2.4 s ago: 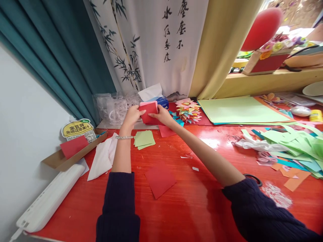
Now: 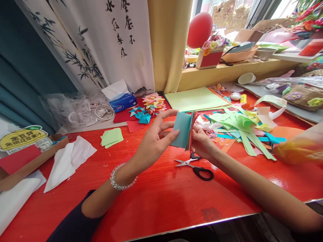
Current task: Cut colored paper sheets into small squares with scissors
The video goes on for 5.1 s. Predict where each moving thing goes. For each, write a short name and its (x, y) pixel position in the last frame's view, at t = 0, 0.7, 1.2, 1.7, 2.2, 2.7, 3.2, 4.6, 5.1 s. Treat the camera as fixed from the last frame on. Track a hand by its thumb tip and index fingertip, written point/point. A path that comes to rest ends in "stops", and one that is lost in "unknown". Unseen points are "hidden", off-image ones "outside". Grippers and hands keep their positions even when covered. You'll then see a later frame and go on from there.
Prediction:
stack of multicolored paper squares: (188, 131) (190, 129) (189, 129) (191, 130) (179, 133) (186, 121) (189, 143) (201, 118) (181, 123)
light blue paper squares: (180, 130) (180, 126) (178, 129) (180, 130) (166, 124) (154, 128) (156, 134) (158, 122) (158, 122)
orange paper squares: hidden hidden hidden hidden hidden hidden (188, 140) (200, 115) (171, 114)
left hand: (183, 131)/(181, 115) (186, 135)/(188, 129) (186, 136)/(187, 128) (186, 136)/(188, 128) (174, 129)/(166, 106) (155, 129)/(152, 125) (151, 130)/(154, 130) (163, 117)/(163, 109) (172, 123)/(170, 129)
right hand: (189, 131)/(182, 128) (190, 129)/(183, 124) (190, 130)/(184, 127) (189, 130)/(184, 127) (181, 133)/(176, 131) (188, 124)/(188, 121) (191, 131)/(195, 136) (202, 113)/(207, 115) (182, 125)/(177, 123)

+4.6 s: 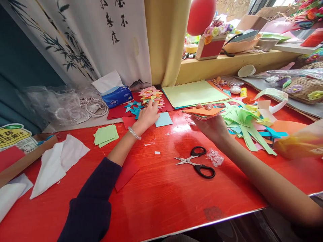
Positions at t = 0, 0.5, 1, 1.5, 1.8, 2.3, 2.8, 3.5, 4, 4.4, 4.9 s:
stack of multicolored paper squares: (203, 113) (182, 119) (190, 118) (192, 125) (192, 129) (209, 131) (198, 114) (197, 152) (192, 149) stops
orange paper squares: (202, 110) (170, 109) (174, 110) (177, 116) (178, 121) (187, 123) (188, 109) (184, 145) (180, 143) stops
left hand: (161, 113)/(162, 103) (173, 119)/(170, 125) (173, 120)/(170, 104) (183, 127)/(182, 121) (183, 127)/(185, 116) (203, 149)/(202, 145) (158, 109)/(157, 107) (175, 146)/(192, 129) (174, 154)/(192, 129) (181, 149)/(191, 127) (185, 155)/(184, 142)
right hand: (204, 108)/(210, 110) (183, 121)/(178, 118) (188, 124)/(184, 125) (192, 128)/(185, 130) (193, 134)/(184, 137) (192, 133)/(189, 134) (197, 119)/(189, 123) (196, 139)/(185, 136) (193, 135)/(181, 133) (192, 136)/(183, 130) (195, 132)/(180, 130)

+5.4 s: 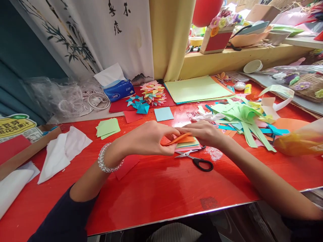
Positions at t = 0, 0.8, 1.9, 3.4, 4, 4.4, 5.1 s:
stack of multicolored paper squares: (188, 142) (196, 104) (188, 111) (211, 93) (222, 86) (198, 100) (185, 113)
orange paper squares: (176, 139) (161, 112) (170, 125) (173, 126) (188, 107) (186, 109) (186, 109)
left hand: (174, 147)/(183, 142) (160, 111)/(159, 109) (172, 129)/(166, 120) (165, 126)/(167, 124) (180, 110)/(178, 107) (184, 98)/(180, 100) (157, 97)/(155, 105)
right hand: (188, 131)/(173, 133) (195, 106)/(190, 104) (189, 110)/(184, 110) (211, 93)/(202, 93) (224, 86)/(216, 87) (198, 102)/(193, 105) (186, 115)/(182, 114)

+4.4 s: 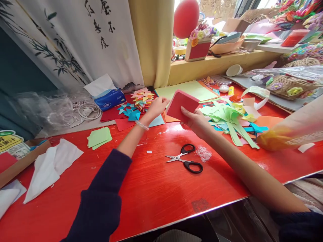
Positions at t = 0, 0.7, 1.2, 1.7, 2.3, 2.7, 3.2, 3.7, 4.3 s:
stack of multicolored paper squares: (182, 106) (171, 119) (173, 117) (169, 122) (163, 129) (170, 119) (175, 116) (190, 128) (190, 131)
light green paper squares: hidden hidden hidden hidden hidden hidden hidden (182, 125) (188, 133)
left hand: (171, 104)/(169, 106) (141, 107)/(141, 114) (165, 133)/(161, 137) (133, 109)/(134, 115) (67, 79)/(86, 92) unknown
right hand: (182, 108)/(179, 111) (171, 121)/(168, 121) (172, 119)/(171, 120) (169, 123)/(168, 124) (165, 131)/(167, 134) (171, 121)/(169, 122) (176, 119)/(172, 117) (175, 130)/(177, 129) (168, 131)/(175, 137)

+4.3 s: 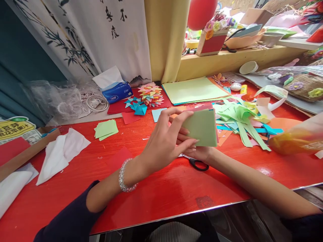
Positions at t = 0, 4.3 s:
stack of multicolored paper squares: (202, 126) (192, 130)
light green paper squares: (200, 128) (179, 128)
left hand: (196, 141)/(197, 116) (181, 135)/(185, 124)
right hand: (178, 126)/(185, 132) (176, 129)/(177, 131)

